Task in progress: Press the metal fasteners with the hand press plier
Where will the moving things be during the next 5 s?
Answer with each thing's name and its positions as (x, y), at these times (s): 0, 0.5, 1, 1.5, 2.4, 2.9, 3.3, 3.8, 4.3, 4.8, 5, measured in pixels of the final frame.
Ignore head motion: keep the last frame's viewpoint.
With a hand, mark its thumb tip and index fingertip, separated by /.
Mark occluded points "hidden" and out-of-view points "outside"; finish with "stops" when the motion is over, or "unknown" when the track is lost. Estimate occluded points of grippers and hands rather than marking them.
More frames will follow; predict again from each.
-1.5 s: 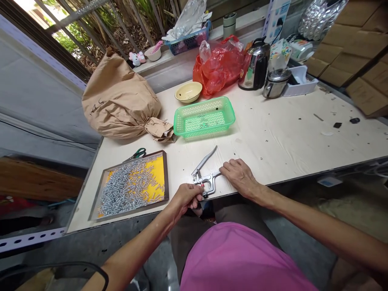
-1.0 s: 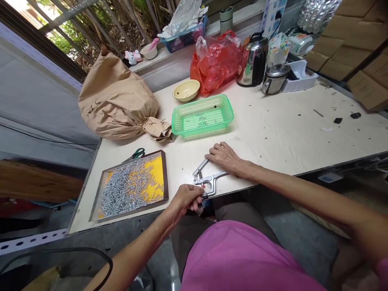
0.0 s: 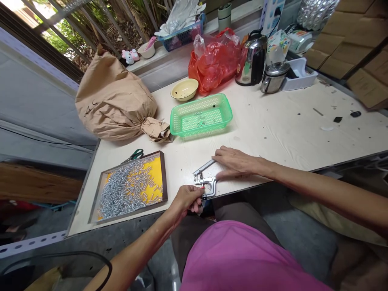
silver hand press plier: (207, 178) (208, 180) (210, 175) (197, 176) (200, 181) (199, 180) (205, 171) (205, 171) (207, 182) stops
small metal fastener: hidden hidden hidden hidden hidden (171, 180) (189, 178) (197, 177) (198, 191) stops
left hand: (207, 189)/(201, 198) (211, 183)/(206, 165) (212, 178)/(207, 177) (211, 187)/(212, 188) (147, 172)/(150, 174) (169, 178)/(169, 179) (191, 177)/(189, 179) (198, 176)/(197, 182) (200, 191)/(197, 198) stops
right hand: (217, 175)/(218, 165) (217, 179)/(211, 166) (213, 177)/(217, 176) (211, 160)/(211, 163) (210, 158)/(208, 161) (211, 155)/(210, 158) (220, 148)/(220, 152) (221, 148)/(218, 151) (221, 159)/(217, 161) (213, 156)/(209, 158) (213, 157)/(210, 159)

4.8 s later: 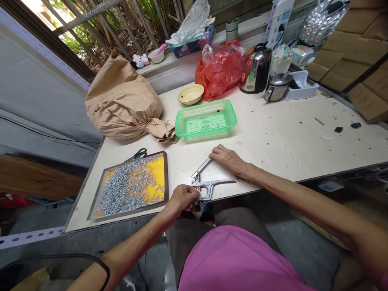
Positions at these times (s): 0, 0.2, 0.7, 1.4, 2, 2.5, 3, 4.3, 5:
silver hand press plier: (206, 183) (206, 182) (207, 182) (212, 181) (209, 176) (201, 181) (203, 175) stops
left hand: (200, 193)/(198, 198) (201, 194)/(196, 199) (203, 194)/(200, 198) (212, 189)/(212, 174) (213, 182)/(210, 175) (192, 190)/(186, 192) (188, 190)/(187, 189) (198, 184)/(197, 191) (180, 181)/(184, 182)
right hand: (216, 158)/(212, 160) (216, 159)/(213, 161) (217, 186)/(214, 164) (219, 186)/(217, 173) (212, 182)/(214, 174) (212, 181)/(211, 180) (214, 173)/(212, 174) stops

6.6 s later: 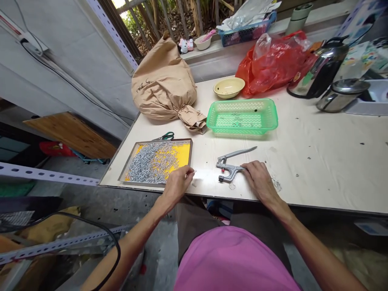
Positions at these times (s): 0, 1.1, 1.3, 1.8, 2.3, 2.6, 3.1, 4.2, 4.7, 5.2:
silver hand press plier: (230, 167) (226, 171) (226, 170) (225, 170) (223, 167) (222, 167) (223, 167) (223, 169) (223, 171) (224, 173)
small metal fastener: hidden hidden hidden hidden (208, 169) (217, 172) (217, 175) (217, 177) (218, 180) (218, 183)
left hand: (192, 175)/(194, 175) (210, 128)/(214, 127) (174, 150)/(178, 151) (171, 152)/(173, 155) (205, 171)/(205, 169) (219, 172)/(215, 175) (222, 173)/(213, 179) (220, 177)/(216, 183) (223, 180)/(216, 186) (222, 182)/(217, 187)
right hand: (243, 170)/(241, 169) (240, 173)/(237, 172) (238, 173)/(237, 172) (237, 173)/(235, 170) (239, 170)/(234, 169) (238, 170)/(233, 169) (237, 170)/(234, 169) (238, 170)/(237, 171) (232, 153)/(229, 154) (234, 153)/(233, 155)

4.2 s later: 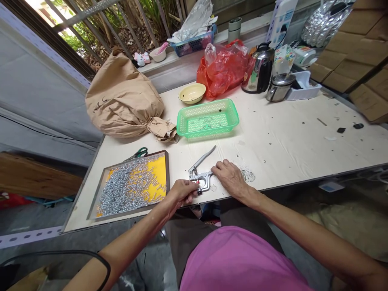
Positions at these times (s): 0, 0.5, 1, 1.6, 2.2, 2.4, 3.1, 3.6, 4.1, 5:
silver hand press plier: (202, 175) (204, 177) (205, 179) (208, 184) (206, 181) (209, 181) (211, 176) (199, 180) (200, 187) (210, 173)
small metal fastener: (198, 186) (200, 188) (200, 191) (202, 195) hidden hidden hidden hidden hidden hidden
left hand: (201, 184)/(198, 192) (204, 187)/(199, 195) (204, 189)/(200, 196) (206, 193)/(200, 200) (207, 187)/(203, 176) (212, 184)/(208, 167) (213, 182)/(212, 175) (210, 190)/(215, 183) (155, 182)/(159, 183) (206, 180)/(204, 183)
right hand: (217, 173)/(216, 174) (208, 158)/(206, 158) (209, 157)/(210, 159) (219, 167)/(219, 169) (218, 182)/(211, 168) (217, 184)/(211, 166) (216, 177)/(214, 168) (211, 162)/(208, 161) (211, 188)/(206, 182) (224, 174)/(217, 172)

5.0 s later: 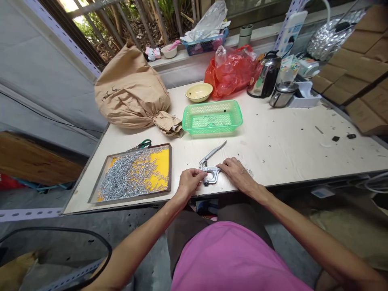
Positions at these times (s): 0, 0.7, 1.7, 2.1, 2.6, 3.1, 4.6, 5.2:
silver hand press plier: (211, 168) (212, 168) (212, 170) (218, 169) (221, 164) (220, 165) (219, 162) (216, 171)
left hand: (207, 173)/(205, 176) (210, 176)/(204, 183) (208, 177)/(205, 184) (218, 173)/(218, 161) (222, 168)/(218, 166) (221, 170)/(220, 163) (194, 186)/(197, 187) (189, 117)/(188, 111)
right hand: (224, 169)/(217, 167) (224, 170)/(217, 168) (221, 173)/(219, 157) (223, 174)/(221, 160) (224, 166)/(225, 164) (224, 168)/(223, 159) (233, 168)/(228, 168) (229, 175)/(224, 174)

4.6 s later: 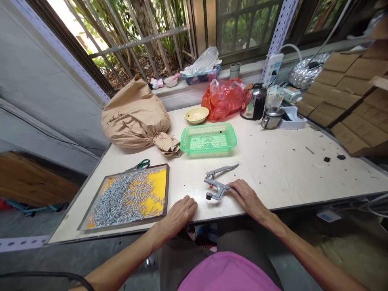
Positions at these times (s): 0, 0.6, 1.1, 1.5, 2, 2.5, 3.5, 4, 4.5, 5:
silver hand press plier: (218, 184) (214, 194) (215, 198) (206, 198) (203, 193) (203, 191) (207, 198) (210, 198) stops
small metal fastener: hidden hidden hidden hidden (185, 191) (198, 202) (203, 209) stops
left hand: (192, 210)/(196, 211) (188, 141)/(187, 135) (148, 184)/(150, 187) (150, 184)/(152, 184) (183, 190)/(182, 193) (200, 199)/(198, 206) (206, 207)/(201, 216) stops
right hand: (231, 191)/(227, 190) (228, 198)/(223, 196) (227, 203)/(223, 200) (216, 198)/(214, 198) (212, 192)/(213, 193) (214, 191)/(214, 192) (213, 174)/(213, 176) (217, 173)/(217, 175) (220, 172)/(219, 176) (223, 204)/(221, 182)

